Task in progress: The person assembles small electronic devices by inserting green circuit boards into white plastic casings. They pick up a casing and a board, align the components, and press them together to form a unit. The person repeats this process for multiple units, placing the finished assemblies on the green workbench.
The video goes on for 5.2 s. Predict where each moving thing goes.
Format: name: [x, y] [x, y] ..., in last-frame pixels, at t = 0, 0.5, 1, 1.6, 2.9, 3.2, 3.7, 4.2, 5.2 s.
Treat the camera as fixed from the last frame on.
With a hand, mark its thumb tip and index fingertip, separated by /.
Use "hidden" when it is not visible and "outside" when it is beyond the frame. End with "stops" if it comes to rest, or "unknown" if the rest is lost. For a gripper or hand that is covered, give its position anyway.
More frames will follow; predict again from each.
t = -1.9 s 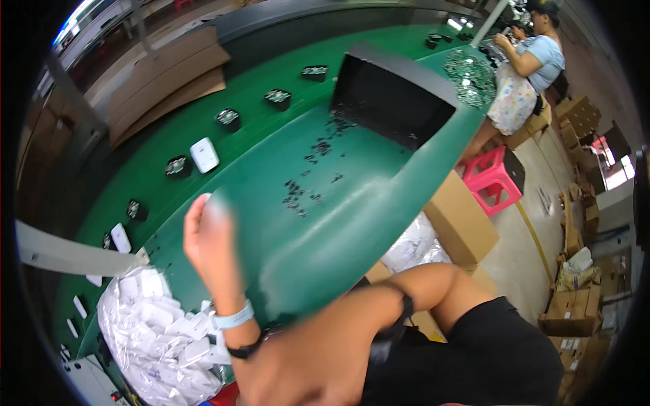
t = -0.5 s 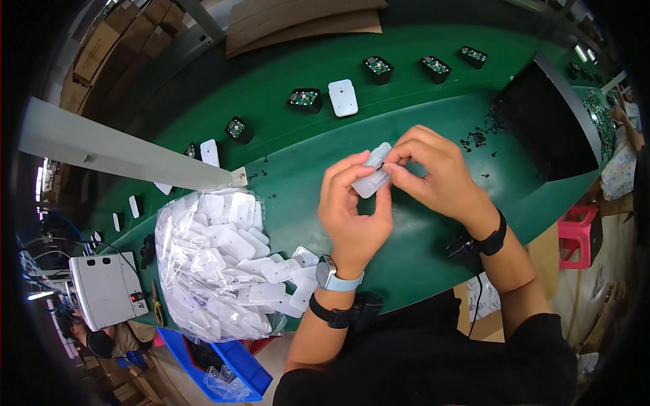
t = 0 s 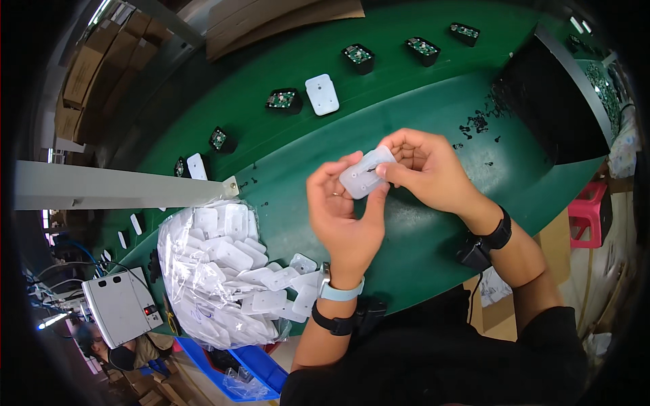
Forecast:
white plastic cover: [367, 172] [351, 174] [351, 161] [355, 163] [354, 166] [349, 169] [344, 158] [334, 160] [359, 156]
black housing with circuit board: [182, 166] [182, 166] [182, 166] [182, 166] [177, 198] [160, 185] [390, 28] [386, 157] [369, 165]
small black button insert: [374, 170] [374, 157] hidden hidden hidden hidden [364, 145] [333, 155] hidden
left hand: [382, 182]/[351, 161] [366, 158]/[363, 142] [373, 146]/[361, 129] [381, 151]/[371, 136] [381, 156]/[371, 145] [375, 160]/[365, 148] [359, 150]/[366, 136] [319, 168]/[334, 149] [352, 176]/[351, 149]
right hand: [381, 170]/[379, 158] [341, 153]/[337, 125] [189, 148]/[175, 146] [187, 136]/[177, 138] [182, 207]/[176, 202] [161, 191]/[150, 195] [397, 51]/outside [384, 162]/[373, 127] [377, 166]/[370, 141]

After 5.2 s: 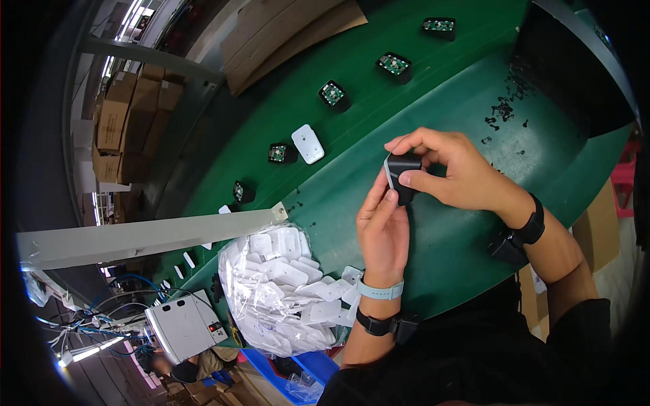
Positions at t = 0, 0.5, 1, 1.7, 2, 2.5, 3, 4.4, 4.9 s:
white plastic cover: [389, 174] [388, 170] [429, 113] [412, 55] [383, 78] stops
white plastic cover: hidden hidden hidden hidden [330, 281] [402, 186] [407, 184] [407, 192] [404, 192]
black housing with circuit board: [404, 175] [402, 171] [438, 115] hidden hidden hidden hidden hidden hidden
small black button insert: hidden hidden hidden hidden hidden hidden [409, 175] [409, 187] [408, 190]
left hand: [388, 190]/[385, 162] [399, 193]/[385, 169] [418, 184]/[387, 169] [333, 295]/[325, 282] [325, 286]/[324, 279] [410, 186]/[401, 170] [417, 189]/[391, 162] [408, 201]/[400, 177] [409, 198]/[399, 180]
right hand: [409, 177]/[399, 155] [407, 179]/[393, 159] [432, 110]/[415, 89] [427, 47]/[418, 37] [478, 142]/[473, 136] [472, 143]/[471, 141] [416, 173]/[419, 166] [419, 188]/[422, 177] [414, 187]/[407, 172]

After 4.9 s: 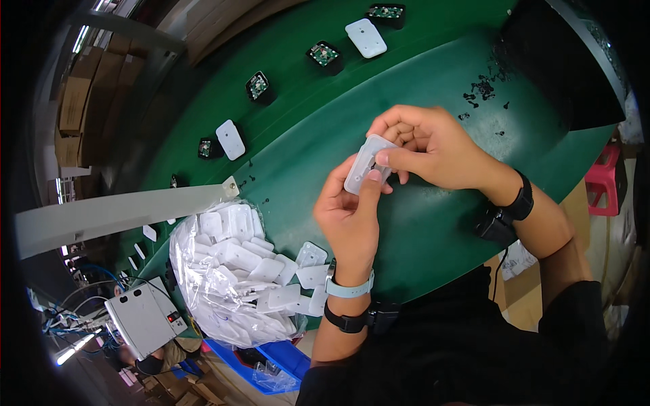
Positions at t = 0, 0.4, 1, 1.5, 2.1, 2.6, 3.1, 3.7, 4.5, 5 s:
white plastic cover: [370, 164] [366, 169] [354, 174] [360, 181] [350, 162] [345, 195] [335, 169] [355, 160] [365, 132] [400, 25]
black housing with circuit board: [177, 181] [177, 181] [177, 181] [171, 197] [136, 39] [468, 138] [386, 142] [376, 150] [395, 118] hidden
small black button insert: [374, 162] [374, 163] hidden hidden hidden [376, 145] [346, 151] hidden hidden hidden
left hand: [374, 172]/[364, 152] [372, 168]/[366, 151] [396, 146]/[400, 141] [416, 149]/[408, 144] [400, 142]/[403, 138] [377, 154]/[386, 130] [328, 164]/[334, 128] [362, 169]/[356, 138] [393, 171]/[346, 146] [313, 270]/[296, 257]
right hand: [382, 159]/[373, 142] [383, 161]/[374, 144] [303, 103]/[291, 81] [169, 177]/[169, 198] [130, 51]/[134, 36] [485, 129]/[438, 72] [390, 138]/[376, 111] [383, 157]/[374, 129] [379, 117]/[367, 87] [400, 12]/[406, 2]

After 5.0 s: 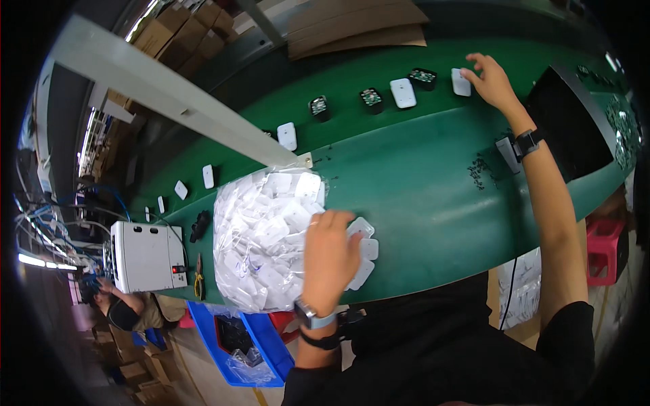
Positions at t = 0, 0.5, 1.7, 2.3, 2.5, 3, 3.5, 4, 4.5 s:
white plastic cover: [362, 274] [362, 266] [444, 167] [442, 166] [443, 166] [445, 167] [443, 167] [441, 167] [447, 169]
small black button insert: hidden hidden [457, 167] [458, 166] [458, 164] [448, 166] [446, 166] [442, 169] hidden
left hand: [361, 239]/[354, 222] [358, 279]/[357, 264] [446, 182]/[424, 143] [447, 184]/[430, 151] [448, 184]/[431, 152] [450, 187]/[435, 158] [447, 188]/[434, 161] [442, 176]/[429, 157] [446, 171]/[445, 168]
right hand: [462, 73]/[467, 67] [487, 160]/[486, 161] [464, 169]/[467, 164] [464, 170]/[468, 164] [465, 167]/[467, 161] [457, 169]/[465, 163] [454, 170]/[463, 164] [450, 171]/[447, 160] [427, 126]/[420, 107]

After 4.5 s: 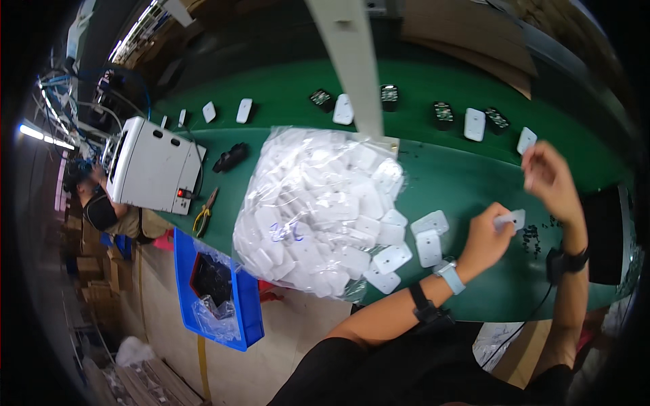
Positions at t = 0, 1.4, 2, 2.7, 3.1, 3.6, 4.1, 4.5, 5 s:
white plastic cover: [511, 221] [511, 208] [519, 208] [528, 211] [530, 209] [533, 148] [552, 156] stops
white plastic cover: [429, 248] [429, 248] [429, 248] [429, 248] [429, 248] [429, 248] [425, 241] [503, 228] [506, 209]
black housing with circuit board: [322, 99] [549, 161] [530, 217] [516, 222] [521, 209] hidden hidden hidden hidden
left hand: [509, 222]/[509, 219] [507, 210]/[514, 204] [498, 206]/[502, 189] [506, 232]/[505, 206] [508, 228]/[506, 197] [440, 243]/[433, 229] [433, 251]/[420, 246] [500, 239]/[490, 241] [497, 197]/[502, 200]
right hand: [525, 181]/[526, 161] [549, 183]/[554, 141] [532, 215]/[530, 204] [519, 230]/[524, 211] [518, 223]/[521, 197] [529, 146]/[533, 133] [538, 218]/[538, 219] [533, 227]/[531, 228] [529, 236]/[529, 233]

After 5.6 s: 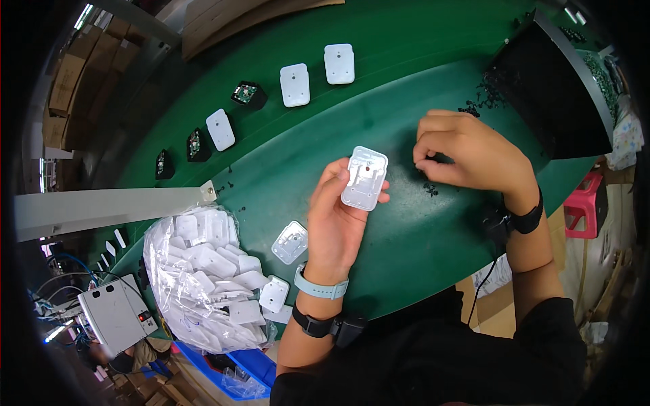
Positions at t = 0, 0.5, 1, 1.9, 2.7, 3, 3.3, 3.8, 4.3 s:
white plastic cover: [365, 179] [384, 193] [383, 197] [386, 165] [399, 158] [352, 160] [338, 164] [351, 160] [360, 172]
black housing with circuit board: [165, 164] [165, 164] [165, 164] [165, 164] [111, 77] [407, 57] [388, 125] [379, 138] [372, 160]
small black button insert: [416, 167] [392, 186] [389, 190] hidden hidden [355, 150] [336, 156] [348, 155] hidden
left hand: [339, 171]/[357, 157] [360, 169]/[385, 167] [363, 171]/[388, 174] [390, 167]/[389, 155] [400, 162]/[395, 159] [354, 158]/[364, 148] [313, 165]/[348, 143] [350, 171]/[352, 140] [373, 183]/[361, 150]
right hand: [429, 167]/[434, 162] [410, 191]/[417, 181] [404, 191]/[409, 179] [180, 116]/[181, 106] [136, 80]/[135, 48] [402, 86]/[373, 14] [406, 111]/[369, 90] [384, 146]/[367, 118] [375, 168]/[364, 137]

